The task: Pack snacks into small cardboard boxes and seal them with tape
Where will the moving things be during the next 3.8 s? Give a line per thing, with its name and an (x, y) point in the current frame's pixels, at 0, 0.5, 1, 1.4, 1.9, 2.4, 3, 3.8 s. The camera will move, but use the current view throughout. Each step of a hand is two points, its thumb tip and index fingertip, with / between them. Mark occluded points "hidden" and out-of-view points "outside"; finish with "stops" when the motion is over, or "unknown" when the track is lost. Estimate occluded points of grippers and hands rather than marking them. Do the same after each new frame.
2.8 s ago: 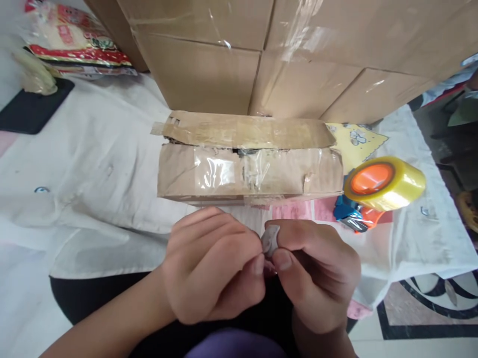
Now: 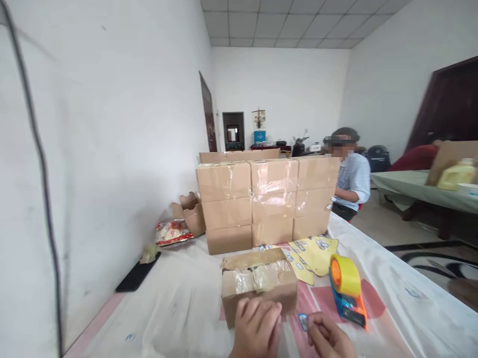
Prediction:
small cardboard box: (259, 285) (250, 278) (260, 284) (252, 288) (249, 290) (253, 287) stops
small blue-bordered label sticker: (303, 321) (295, 297) (288, 278) (293, 281) (292, 289) hidden hidden hidden
left hand: (272, 317)/(279, 308) (227, 288)/(228, 277) (239, 290)/(238, 286) (238, 287)/(242, 287) (238, 288)/(241, 287) (240, 285)/(247, 283) stops

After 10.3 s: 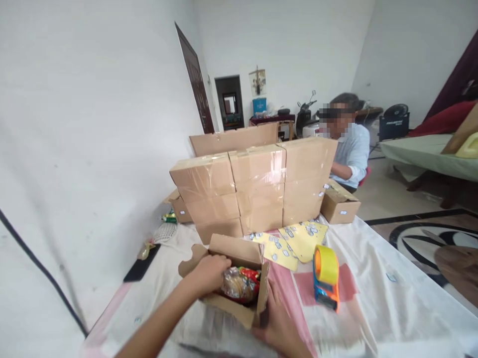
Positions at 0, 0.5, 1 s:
small cardboard box: (232, 283) (236, 271) (237, 266)
clear and red snack packet: (240, 283) (231, 257) (231, 257)
left hand: (226, 274)/(230, 274) (206, 289)/(209, 275) (214, 262)/(210, 257)
right hand: (256, 324)/(263, 275) (263, 270)/(255, 264) (266, 249)/(263, 243)

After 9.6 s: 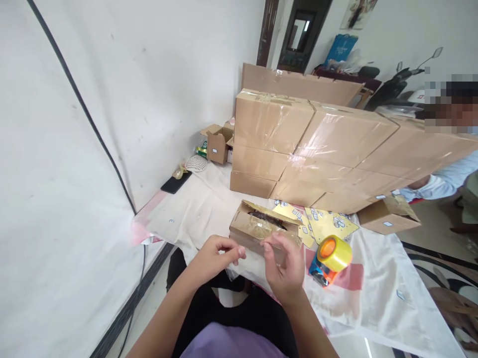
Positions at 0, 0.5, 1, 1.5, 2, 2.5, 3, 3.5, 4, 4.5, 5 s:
strip of clear tape: (254, 246) (296, 254) (266, 223) (251, 208) (254, 221) (246, 222) (240, 219) (252, 216) (254, 219) (247, 228) (247, 230)
left hand: (246, 248)/(242, 262) (227, 234)/(226, 231) (251, 224)/(252, 206) (250, 224)/(242, 202) (251, 229)/(251, 228) (234, 237)/(240, 234) (225, 230)/(222, 228) (238, 217)/(239, 219) (244, 217)/(245, 216) (245, 239)/(238, 219) (243, 238)/(237, 242)
right hand: (268, 246)/(270, 238) (304, 248)/(299, 235) (301, 338)/(304, 297) (256, 209)/(254, 196) (254, 211)/(251, 198) (255, 210)/(252, 200) (257, 210)/(252, 197) (263, 206)/(267, 195) (261, 212)/(261, 198) (253, 213)/(253, 198) (253, 213)/(253, 202)

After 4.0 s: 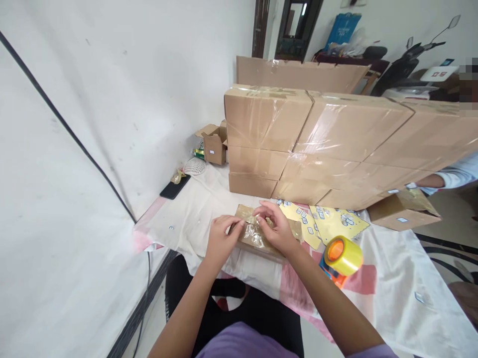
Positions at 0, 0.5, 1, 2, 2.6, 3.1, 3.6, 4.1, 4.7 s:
strip of clear tape: (252, 225) (246, 235) (245, 237) (242, 232) (241, 224) (239, 221) (241, 221) (242, 216) (243, 215)
left hand: (242, 223)/(244, 221) (244, 247)/(237, 225) (241, 246)/(236, 249) (236, 243)/(227, 229) (237, 232)/(227, 227) (237, 230)/(229, 225) (237, 230)/(232, 223) (224, 230)/(222, 219) (233, 240)/(241, 225)
right hand: (259, 218)/(258, 203) (251, 219)/(250, 202) (251, 219)/(250, 207) (249, 213)/(245, 192) (247, 208)/(249, 188) (249, 206)/(250, 190) (250, 205)/(251, 191) (248, 205)/(252, 188) (247, 206)/(246, 201)

